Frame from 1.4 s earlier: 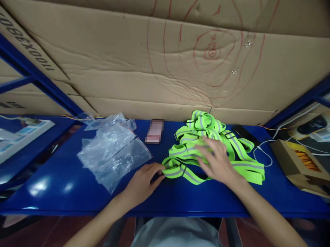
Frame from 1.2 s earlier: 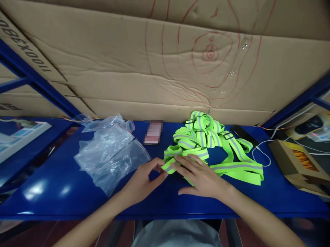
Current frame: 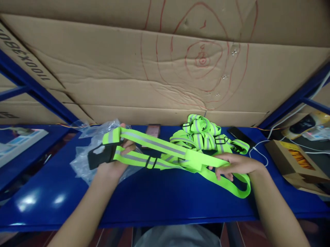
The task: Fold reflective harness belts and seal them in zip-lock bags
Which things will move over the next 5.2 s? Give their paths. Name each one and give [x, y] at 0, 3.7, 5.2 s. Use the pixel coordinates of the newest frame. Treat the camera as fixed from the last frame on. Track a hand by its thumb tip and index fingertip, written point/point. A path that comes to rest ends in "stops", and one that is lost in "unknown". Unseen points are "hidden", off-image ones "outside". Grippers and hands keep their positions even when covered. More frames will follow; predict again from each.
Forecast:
neon green reflective harness belt: [178, 158] [173, 160] [169, 178]
right hand: [218, 175]/[211, 172] [291, 148]/[287, 143] [325, 188]/[314, 182]

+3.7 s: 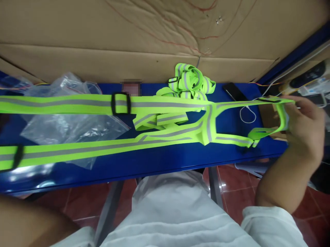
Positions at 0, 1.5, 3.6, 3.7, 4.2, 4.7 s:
neon green reflective harness belt: [160, 123] [158, 140] [166, 132] [175, 136] [171, 142] [171, 144]
right hand: [286, 102]/[283, 97] [298, 137]/[290, 133] [276, 97]/[291, 81] [281, 88]/[294, 66] [187, 116]/[178, 101] [186, 118]/[178, 103]

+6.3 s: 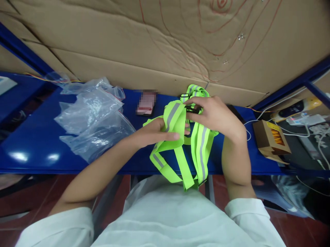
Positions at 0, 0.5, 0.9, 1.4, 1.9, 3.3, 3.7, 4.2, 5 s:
neon green reflective harness belt: [181, 141] [178, 142] [178, 142] [180, 139] [180, 142] [181, 139] [174, 142] [174, 143] [177, 140]
left hand: [181, 135]/[187, 128] [178, 119]/[179, 116] [180, 127]/[181, 128] [174, 114]/[181, 123] [173, 113]/[180, 115] [189, 148]/[190, 139] [183, 145]/[185, 138] [185, 142]/[185, 137] [188, 146]/[190, 143]
right hand: [187, 113]/[183, 106] [180, 111]/[177, 106] [183, 115]/[185, 120] [181, 116]/[182, 108] [183, 111]/[183, 118] [187, 113]/[187, 119] [182, 117]/[179, 115] [173, 134]/[175, 121] [183, 118]/[186, 127]

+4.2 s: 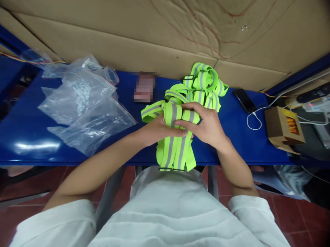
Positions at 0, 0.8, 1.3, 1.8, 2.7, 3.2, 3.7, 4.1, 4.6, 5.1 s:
neon green reflective harness belt: [177, 134] [182, 131] [174, 133] [171, 138] [181, 134] [180, 135] [172, 136] [177, 134] [196, 119] [196, 120]
left hand: [191, 134]/[190, 127] [194, 138]/[196, 134] [188, 138]/[189, 132] [186, 136]/[188, 129] [190, 145]/[191, 136] [188, 148]/[190, 135] [184, 140]/[185, 129] [189, 140]/[189, 130] [191, 122]/[192, 110] [186, 115]/[183, 122]
right hand: [176, 124]/[178, 109] [190, 104]/[192, 116] [180, 124]/[177, 103] [173, 123]/[174, 115] [187, 106]/[180, 113] [187, 102]/[179, 111] [176, 123]/[173, 110] [174, 119]/[178, 115] [206, 96]/[199, 99] [208, 94]/[202, 98]

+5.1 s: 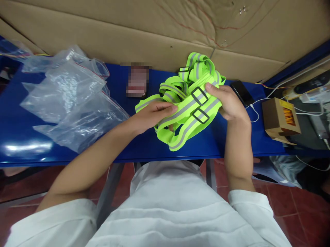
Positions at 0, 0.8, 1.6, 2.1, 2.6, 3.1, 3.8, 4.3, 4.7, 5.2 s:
neon green reflective harness belt: [192, 113] [190, 121] [184, 119] [184, 124] [181, 122] [173, 120] [177, 118] [178, 117] [177, 110] [176, 108]
left hand: [181, 109]/[179, 116] [183, 124]/[179, 126] [184, 135]/[187, 111] [192, 146]/[193, 138] [181, 137]/[179, 133] [183, 132]/[178, 127] [183, 133]/[182, 126] [185, 131]/[186, 124] [180, 127]/[180, 117] [175, 125]/[177, 121]
right hand: [204, 84]/[198, 91] [196, 98]/[191, 103] [186, 109]/[186, 109] [180, 118]/[181, 111] [186, 103]/[183, 112] [182, 97]/[178, 89] [180, 103]/[183, 97] [182, 99]/[185, 91] [185, 97]/[188, 94] [185, 99]/[187, 89]

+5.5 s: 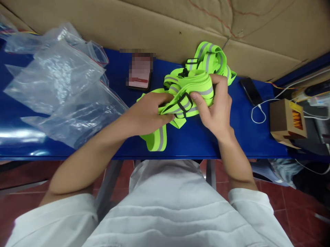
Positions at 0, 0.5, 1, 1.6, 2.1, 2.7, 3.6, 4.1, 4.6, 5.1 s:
neon green reflective harness belt: [186, 102] [185, 103] [182, 103] [181, 106] [180, 111] [176, 108] [179, 111] [180, 118] stops
left hand: [176, 117]/[178, 112] [190, 120]/[186, 115] [184, 126]/[184, 114] [186, 123]/[185, 116] [181, 129]/[178, 118] [184, 123]/[183, 113] [187, 131]/[189, 118] [190, 126]/[192, 120] [190, 131]/[195, 120] [194, 132]/[194, 121]
right hand: [192, 95]/[200, 82] [193, 99]/[200, 83] [190, 99]/[194, 86] [190, 94]/[195, 88] [192, 92]/[183, 92] [174, 119]/[179, 83] [177, 122]/[175, 89] [179, 131]/[175, 91] [180, 136]/[174, 90] [178, 120]/[174, 90]

